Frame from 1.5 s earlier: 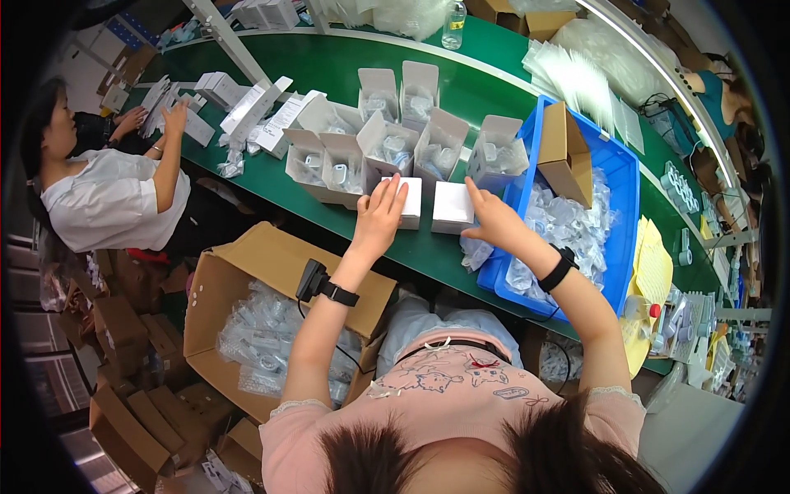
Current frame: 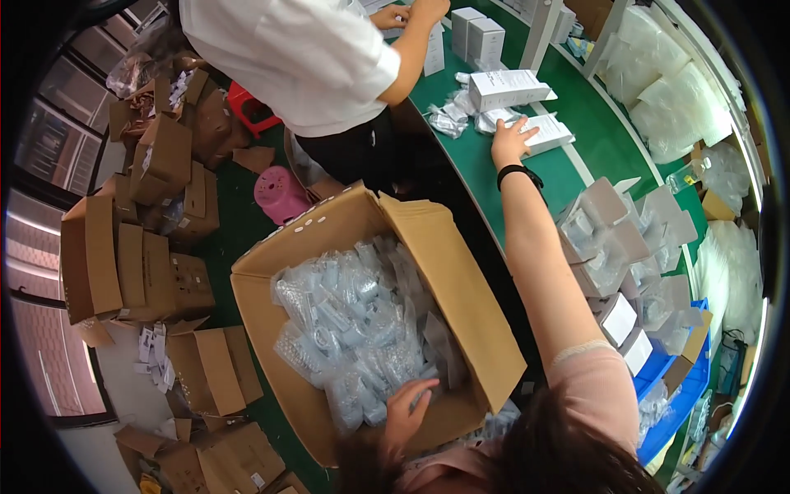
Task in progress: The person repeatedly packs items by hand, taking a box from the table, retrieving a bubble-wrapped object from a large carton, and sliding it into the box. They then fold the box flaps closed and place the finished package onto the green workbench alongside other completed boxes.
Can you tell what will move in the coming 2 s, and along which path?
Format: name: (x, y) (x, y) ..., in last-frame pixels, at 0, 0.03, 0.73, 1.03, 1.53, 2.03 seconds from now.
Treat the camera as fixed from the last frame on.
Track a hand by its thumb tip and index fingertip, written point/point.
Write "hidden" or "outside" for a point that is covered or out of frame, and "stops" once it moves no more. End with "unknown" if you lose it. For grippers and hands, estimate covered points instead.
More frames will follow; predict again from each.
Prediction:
white printed product box: (543, 133) (540, 137) (339, 408) (319, 433) (312, 433) (424, 432)
bubble-wrapped item: hidden hidden hidden hidden (339, 280) (457, 351)
left hand: (435, 398)/(438, 385) (428, 394)/(430, 381) (306, 381)/(300, 357) (307, 411)/(278, 397) (321, 428)/(288, 423) (437, 402)/(386, 383)
right hand: (500, 136)/(499, 121) (495, 140)/(493, 126) (406, 441)/(392, 446) (337, 377)/(334, 369) (329, 312)/(338, 281) (504, 317)/(530, 271)

